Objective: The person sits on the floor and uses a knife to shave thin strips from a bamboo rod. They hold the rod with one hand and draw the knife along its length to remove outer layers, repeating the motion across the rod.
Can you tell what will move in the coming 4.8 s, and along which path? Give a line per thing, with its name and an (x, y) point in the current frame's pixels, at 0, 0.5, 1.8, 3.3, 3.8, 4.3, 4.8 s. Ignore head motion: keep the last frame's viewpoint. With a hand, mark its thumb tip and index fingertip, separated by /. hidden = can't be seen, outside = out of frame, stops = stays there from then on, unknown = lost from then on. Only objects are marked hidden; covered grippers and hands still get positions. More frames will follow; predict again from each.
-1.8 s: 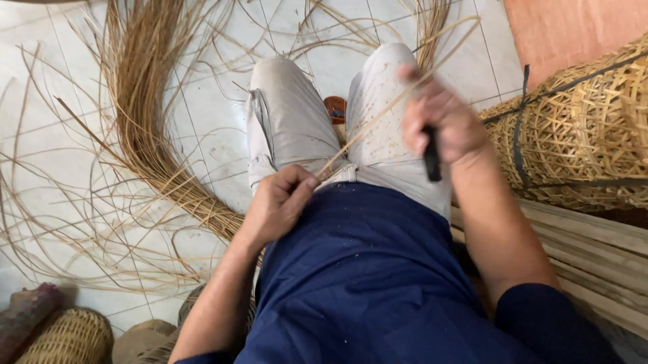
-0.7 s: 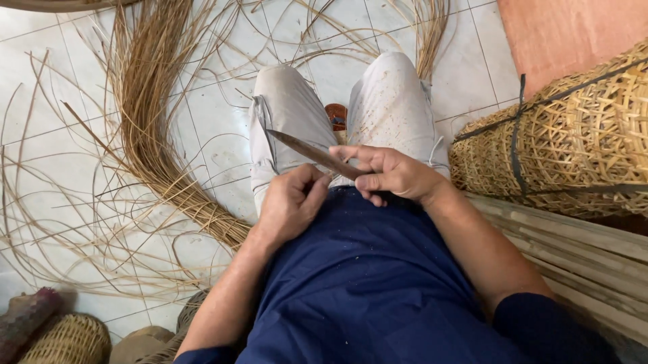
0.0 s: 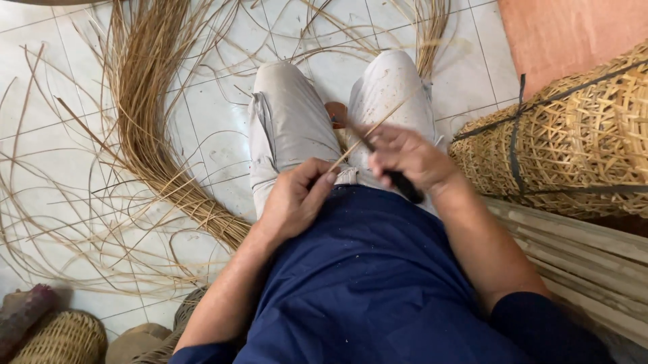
black-handled knife: (369, 147) (374, 147) (364, 163) (357, 149) (340, 163) (472, 96) (427, 122)
thin bamboo strip: (369, 134) (370, 136) (362, 150) (319, 137) (369, 140) (377, 131) (364, 137)
left hand: (333, 173)/(338, 175) (324, 184)/(324, 187) (309, 192)/(309, 196) (324, 175)/(320, 176) (332, 168)/(327, 173) (281, 193)/(276, 201) (292, 199)/(289, 202)
right hand: (374, 159)/(359, 136) (375, 156)/(356, 126) (373, 176)/(350, 149) (366, 171)/(342, 137) (351, 177)/(330, 150) (473, 91)/(450, 59) (418, 131)/(401, 87)

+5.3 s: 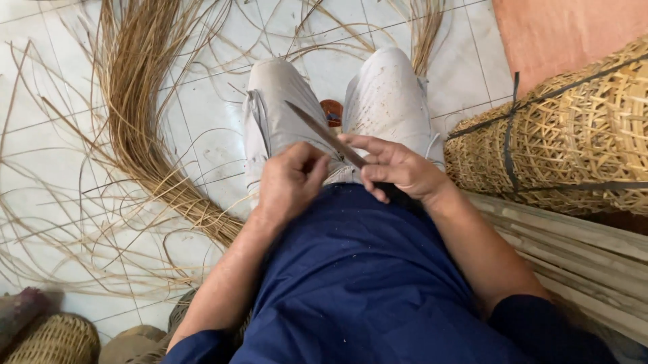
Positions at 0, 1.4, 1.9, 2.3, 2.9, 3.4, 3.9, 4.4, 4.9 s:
black-handled knife: (352, 157) (414, 113) (366, 151) (350, 150) (330, 160) (345, 150) (343, 147) (394, 116) (413, 117)
thin bamboo strip: (344, 152) (365, 135) (351, 155) (349, 138) (329, 153) (345, 137) (349, 132) (357, 136) (365, 138)
left hand: (327, 158)/(323, 158) (299, 190)/(292, 199) (314, 190)/(310, 193) (310, 192)/(308, 195) (305, 158)/(306, 165) (304, 172)/(307, 180) (319, 164)/(319, 175) (304, 195)/(304, 204) (299, 199)/(299, 207)
right hand: (361, 173)/(340, 139) (410, 118)/(394, 123) (370, 161)/(348, 132) (360, 165)/(341, 139) (343, 175)/(323, 142) (352, 163)/(331, 141) (353, 162)/(334, 135) (396, 126)/(386, 102) (408, 124)/(394, 98)

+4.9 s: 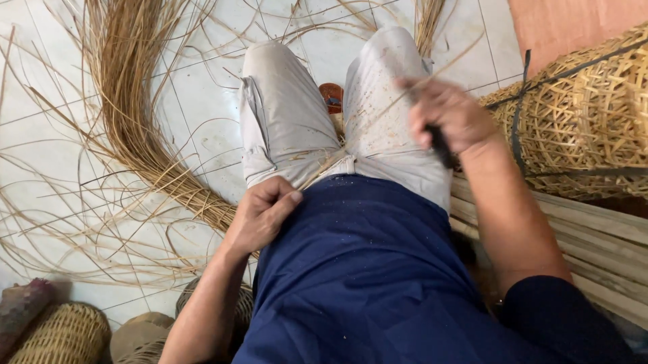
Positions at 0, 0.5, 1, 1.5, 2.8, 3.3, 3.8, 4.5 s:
black-handled knife: (417, 104) (357, 147) (447, 71) (506, 61) (394, 124) (374, 124) (350, 151) (350, 133)
thin bamboo strip: (367, 128) (371, 128) (374, 107) (511, 10) (345, 140) (366, 127) (369, 123) (350, 130)
left hand: (299, 194)/(299, 202) (346, 154)/(342, 161) (293, 182)/(291, 190) (344, 181)/(342, 181) (304, 194)/(304, 194) (337, 164)/(336, 167) (338, 157)/(331, 163) (323, 179)/(319, 183)
right hand: (412, 112)/(396, 85) (370, 162)/(352, 147) (445, 77)/(429, 51) (514, 36)/(501, 5) (397, 128)/(371, 101) (387, 147)/(369, 119) (364, 170)/(338, 138) (359, 154)/(341, 119)

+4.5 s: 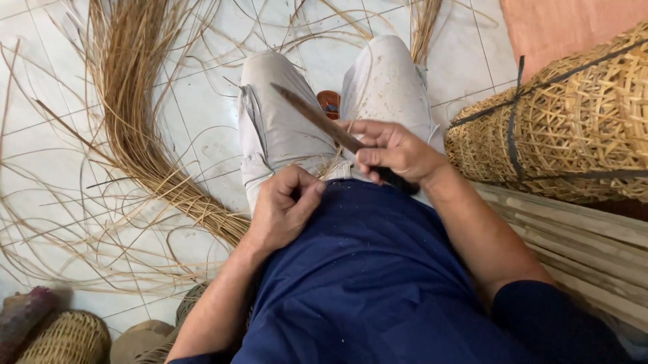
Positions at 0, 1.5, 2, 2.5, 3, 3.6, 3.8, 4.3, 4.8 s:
black-handled knife: (346, 140) (337, 164) (337, 162) (371, 143) (395, 122) (373, 148) (354, 143) (352, 143) (331, 160)
thin bamboo strip: (346, 136) (357, 131) (358, 129) (362, 132) (358, 128) (322, 125) (357, 123) (338, 112) (355, 119)
left hand: (320, 184)/(317, 188) (323, 177)/(320, 180) (331, 170)/(327, 176) (322, 172)/(322, 175) (298, 191)/(300, 188) (295, 166)/(296, 161) (329, 157)/(328, 155) (307, 164)/(306, 169) (324, 164)/(321, 167)
right hand: (356, 160)/(338, 125) (355, 181)/(330, 155) (354, 182)/(329, 152) (378, 159)/(358, 139) (391, 133)/(370, 104) (378, 159)/(354, 131) (367, 163)/(348, 134) (363, 163)/(338, 126) (347, 175)/(324, 152)

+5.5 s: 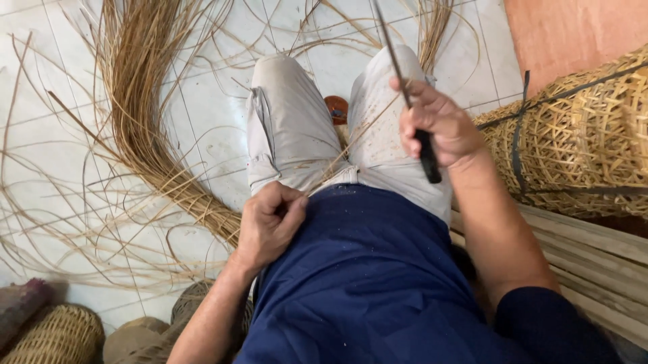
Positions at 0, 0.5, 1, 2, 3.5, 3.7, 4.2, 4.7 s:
black-handled knife: (408, 101) (398, 116) (384, 114) (324, 161) (341, 141) (343, 144) (345, 154) (343, 153)
thin bamboo strip: (367, 127) (371, 122) (370, 118) (353, 117) (363, 109) (364, 111) (360, 122) (365, 135)
left hand: (304, 199)/(301, 197) (310, 184)/(312, 186) (312, 187)/(311, 189) (337, 166)/(337, 174) (331, 170)/(333, 160) (334, 174)/(336, 164) (335, 170)/(336, 162) (331, 168)/(336, 162)
right hand: (411, 119)/(397, 86) (395, 128)/(378, 92) (391, 134)/(375, 98) (342, 180)/(323, 134) (337, 160)/(352, 160) (339, 161)/(353, 163) (346, 159)/(353, 162) (354, 164)/(334, 138)

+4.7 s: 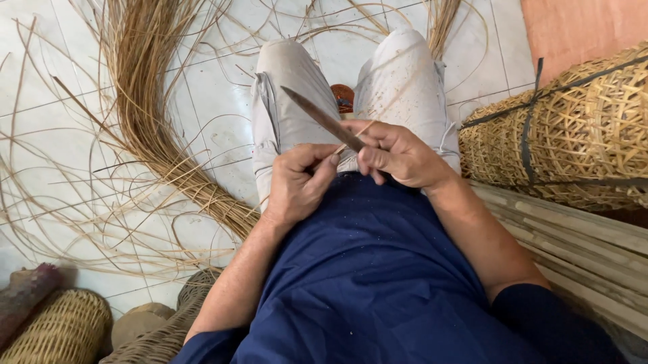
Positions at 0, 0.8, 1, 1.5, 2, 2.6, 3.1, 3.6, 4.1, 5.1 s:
black-handled knife: (349, 140) (382, 86) (362, 137) (387, 125) (392, 104) (385, 131) (408, 109) (397, 96) (361, 127) (378, 89)
thin bamboo strip: (373, 121) (370, 96) (361, 94) (347, 95) (367, 105) (362, 102) (361, 89) (370, 108) (363, 112) (355, 127)
left hand: (337, 156)/(342, 150) (325, 152)/(330, 153) (321, 151)/(326, 153) (316, 150)/(321, 155) (319, 162)/(324, 164) (313, 164)/(316, 169) (308, 160)/(311, 166) (317, 164)/(319, 171) (319, 170)/(321, 177) (316, 185)/(318, 192)
right hand: (360, 151)/(340, 124) (388, 79)/(369, 86) (362, 135)/(354, 145) (388, 126)/(361, 97) (389, 111)/(367, 82) (382, 135)/(357, 104) (393, 110)/(371, 78) (402, 111)/(383, 79) (369, 144)/(347, 110) (378, 103)/(370, 85)

